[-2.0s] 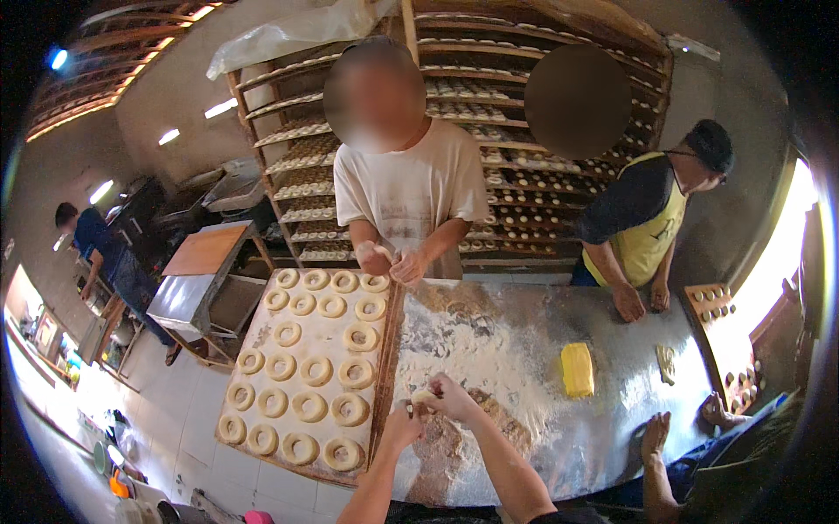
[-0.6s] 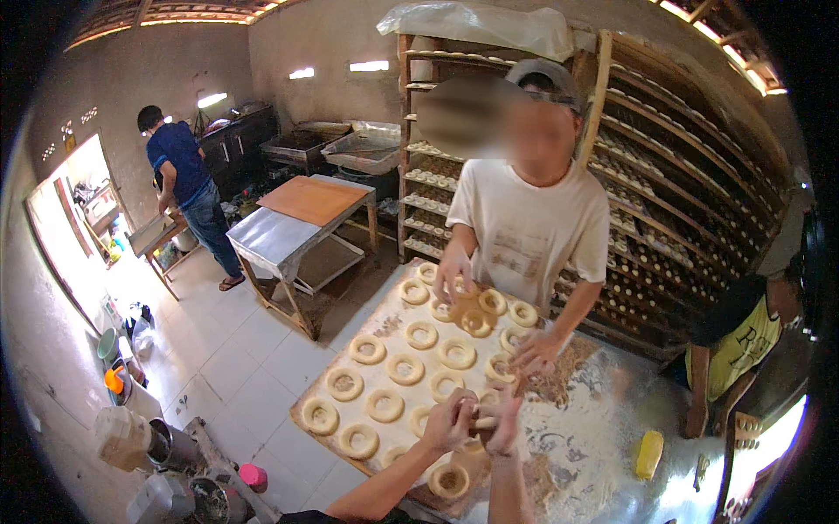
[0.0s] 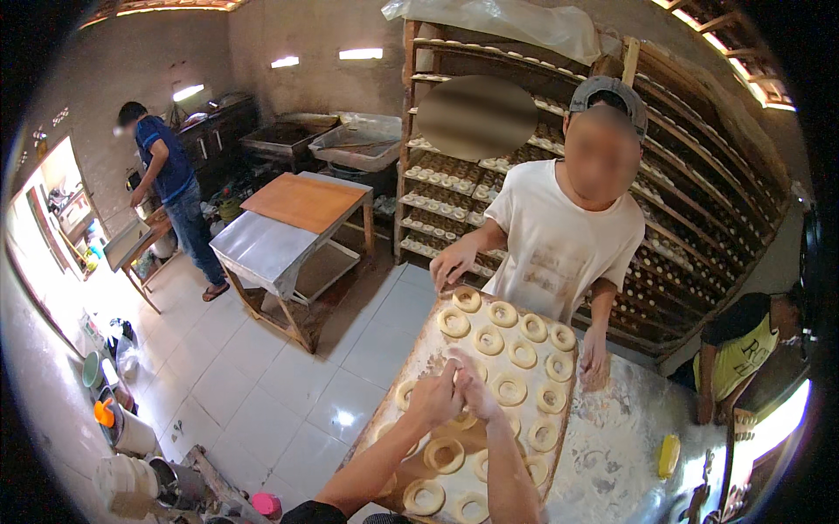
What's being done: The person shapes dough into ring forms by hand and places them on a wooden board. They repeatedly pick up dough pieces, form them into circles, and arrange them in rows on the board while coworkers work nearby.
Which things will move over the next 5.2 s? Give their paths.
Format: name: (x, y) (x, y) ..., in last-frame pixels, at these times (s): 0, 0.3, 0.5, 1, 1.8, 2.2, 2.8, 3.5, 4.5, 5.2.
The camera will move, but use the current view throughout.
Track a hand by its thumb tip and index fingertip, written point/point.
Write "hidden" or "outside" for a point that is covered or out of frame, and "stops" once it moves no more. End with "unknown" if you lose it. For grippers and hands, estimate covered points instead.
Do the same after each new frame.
dough piece shaped into a ring: (458, 373) (449, 324) (455, 315) (455, 315) (455, 315) (455, 315) hidden hidden hidden hidden
dough piece shaped into a ring: hidden hidden hidden hidden hidden (511, 487) (511, 487) (515, 494) (616, 492) (624, 484)
dough piece shaped into a ring: hidden hidden hidden hidden hidden (471, 470) (471, 470) (493, 473) (574, 504) (574, 504)
dough piece shaped into a ring: hidden hidden hidden hidden hidden (495, 522) (595, 493) (592, 484) stops
dough piece shaped into a ring: hidden hidden hidden hidden hidden outside (613, 515) (616, 504) stops
left hand: (458, 369)/(452, 367) (443, 321)/(433, 318) (428, 326)/(413, 311) (424, 351)/(413, 320) (359, 514)/(355, 504) (440, 493)/(426, 483) (561, 507)/(569, 493) (492, 475)/(494, 467) (609, 494)/(599, 488) (606, 490)/(617, 475)
right hand: (476, 371)/(459, 353) (458, 321)/(459, 321) (455, 332)/(482, 308) (442, 353)/(462, 316) outside/(576, 520) (489, 518)/(500, 503) (579, 497)/(590, 481) (510, 498)/(515, 484) (606, 500)/(616, 491) (607, 486)/(619, 463)

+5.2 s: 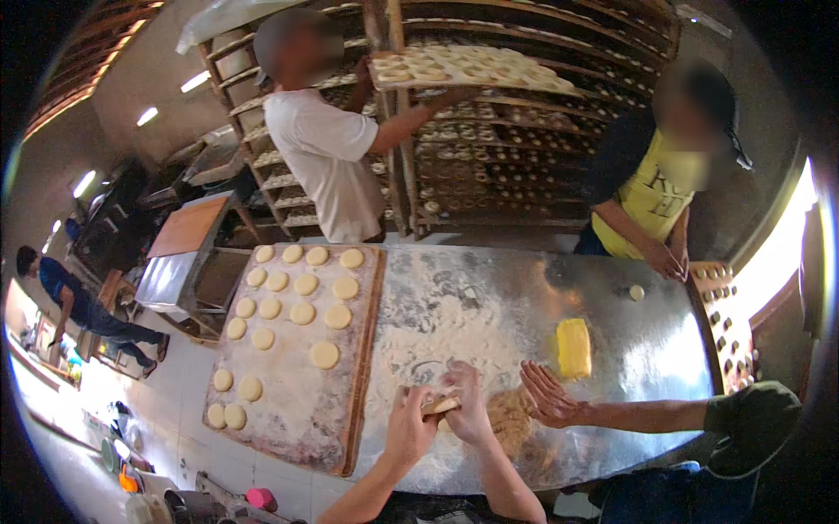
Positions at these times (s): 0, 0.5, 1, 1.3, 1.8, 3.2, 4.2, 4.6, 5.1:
dough piece shaped into a ring: (442, 403) (380, 422) (327, 449) (299, 446) (320, 446) stops
dough piece shaped into a ring: (405, 430) (405, 430) (405, 430) (405, 430) (405, 430) (406, 432) (403, 439) (358, 432) (327, 420)
left hand: (430, 411)/(429, 391) (377, 422)/(374, 410) (323, 428)/(326, 426) (309, 427)/(312, 423) (318, 418)/(317, 407) (401, 440)/(397, 428) (386, 425)/(387, 417) (354, 412)/(355, 411) (327, 401)/(329, 402)
right hand: (443, 405)/(451, 374) (414, 415)/(395, 398) (346, 428)/(341, 414) (313, 441)/(315, 412) (333, 423)/(352, 409) (411, 437)/(423, 418) (405, 410)/(389, 400) (399, 400)/(368, 401) (350, 408)/(333, 384)

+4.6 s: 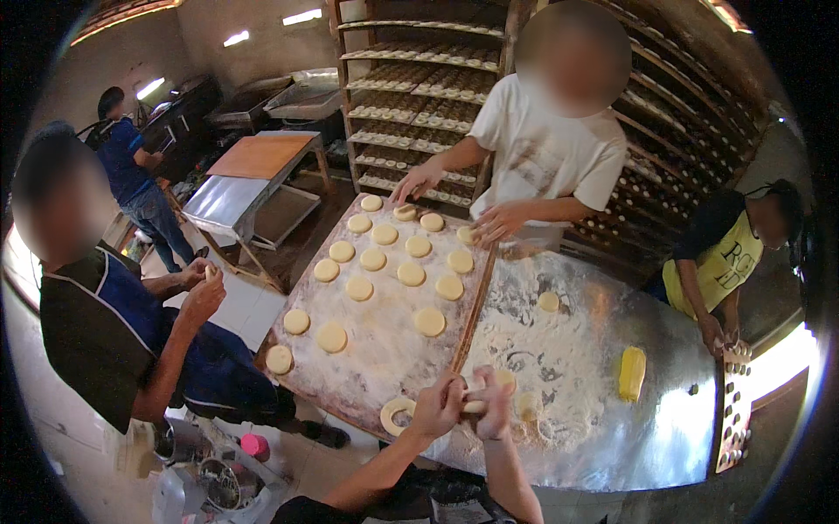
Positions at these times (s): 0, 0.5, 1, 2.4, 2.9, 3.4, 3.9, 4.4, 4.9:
dough piece shaped into a ring: (472, 406) (438, 389) (426, 372) stops
dough piece shaped into a ring: (502, 381) (502, 381) (502, 381) (554, 394) (555, 390) (539, 390) (480, 377) (448, 343) (450, 330)
dough piece shaped into a ring: (332, 337) (332, 337) (332, 337) (499, 363) (501, 382) stops
left hand: (464, 385)/(462, 385) (433, 370)/(431, 370) (431, 353)/(424, 330) (493, 364)/(498, 351) (543, 392)/(535, 385) (526, 388)/(532, 373) (477, 375)/(473, 364) (449, 337)/(449, 335) (457, 321)/(457, 318)
right hand: (516, 381)/(484, 376) (467, 380)/(445, 353) (453, 353)/(473, 341) (548, 386)/(564, 371) (552, 395)/(565, 385) (529, 385)/(545, 360) (500, 369)/(481, 353) (471, 337)/(466, 323) (460, 322)/(459, 319)

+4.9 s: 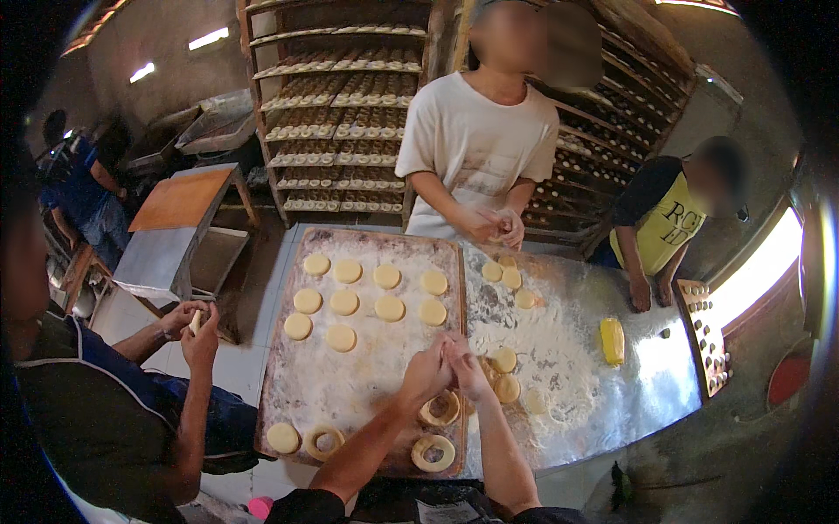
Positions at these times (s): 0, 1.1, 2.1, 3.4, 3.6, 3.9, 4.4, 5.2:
dough piece shaped into a ring: (532, 401) (522, 399) (561, 405) (392, 455) (396, 453) (375, 452) stops
dough piece shaped into a ring: (506, 388) (506, 388) (506, 388) (506, 388) (506, 388) (506, 388) (506, 388) (523, 398)
left hand: (454, 347)/(449, 342) (503, 400)/(496, 376) (550, 409)/(548, 396) (390, 441)/(387, 434) (376, 438)/(373, 432) (358, 424)/(333, 408) (378, 437)/(364, 418) (533, 409)/(522, 402)
right hand: (456, 346)/(447, 340) (521, 404)/(523, 390) (552, 401)/(553, 373) (410, 429)/(391, 424) (397, 419)/(380, 420) (378, 421)/(394, 390) (471, 408)/(479, 394) (520, 398)/(530, 370)

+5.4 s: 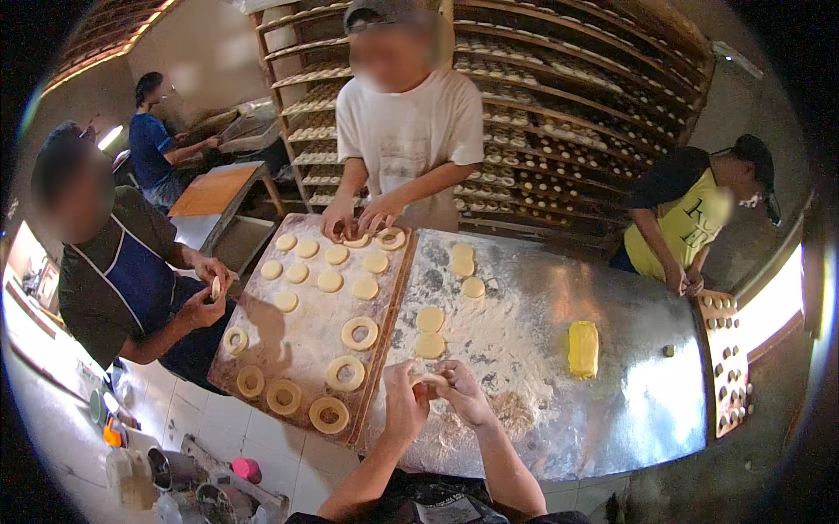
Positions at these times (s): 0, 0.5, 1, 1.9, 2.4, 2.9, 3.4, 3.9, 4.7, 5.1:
dough piece shaped into a ring: (430, 381) (415, 393) (327, 367) (305, 362) (304, 359) stops
dough piece shaped into a ring: (429, 345) (429, 345) (429, 345) (429, 345) (426, 343) (422, 350) (458, 367) (455, 377) (344, 350) (324, 318)
left hand: (421, 383)/(419, 361) (398, 381)/(394, 375) (327, 359)/(331, 361) (307, 354)/(296, 329) (312, 345)/(303, 320) (416, 358)/(413, 351) (450, 370)/(450, 347) (448, 366)/(450, 367) (350, 340)/(353, 336) (328, 313)/(335, 314)
right hand: (436, 385)/(438, 363) (417, 369)/(405, 361) (334, 357)/(333, 345) (318, 354)/(339, 319) (415, 349)/(443, 342) (432, 367)/(447, 352) (477, 374)/(471, 349) (493, 359)/(463, 353) (380, 330)/(366, 321) (350, 317)/(356, 309)

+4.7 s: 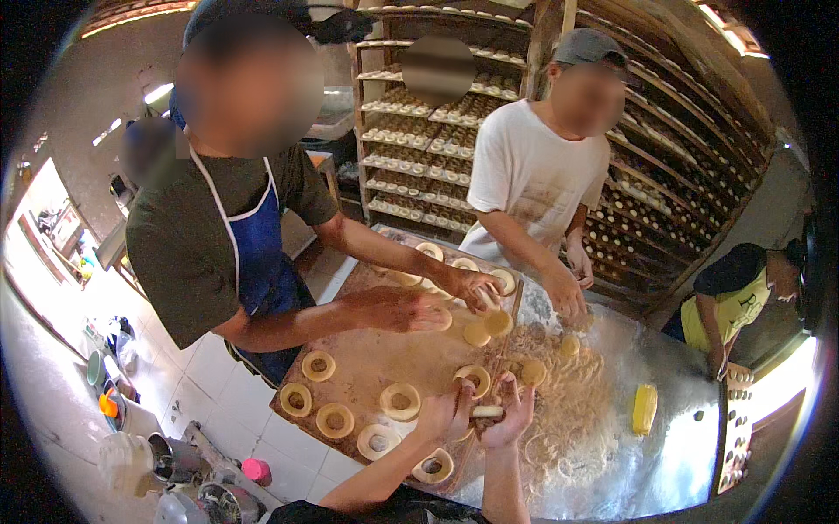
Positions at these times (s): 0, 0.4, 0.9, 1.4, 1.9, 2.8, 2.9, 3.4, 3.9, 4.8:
dough piece shaped into a ring: (486, 411) (443, 365) (428, 368) stops
dough piece shaped into a ring: (531, 372) (531, 372) (531, 372) (527, 372) (576, 413) (522, 405) (513, 419) (394, 383) (354, 382) (352, 386)
left hand: (472, 393)/(470, 387) (440, 357)/(439, 355) (421, 364)/(417, 334) (478, 379)/(475, 352) (565, 419)/(568, 404) (519, 406)/(515, 406) (494, 401)/(490, 401) (377, 366)/(382, 365) (344, 366)/(322, 343) (408, 350)/(399, 335)
right hand: (509, 387)/(487, 373) (455, 361)/(456, 350) (439, 367)/(458, 338) (525, 373)/(539, 364) (567, 404)/(589, 382) (548, 397)/(517, 393) (536, 386)/(503, 383) (407, 352)/(390, 345) (365, 361)/(383, 325) (467, 347)/(487, 339)

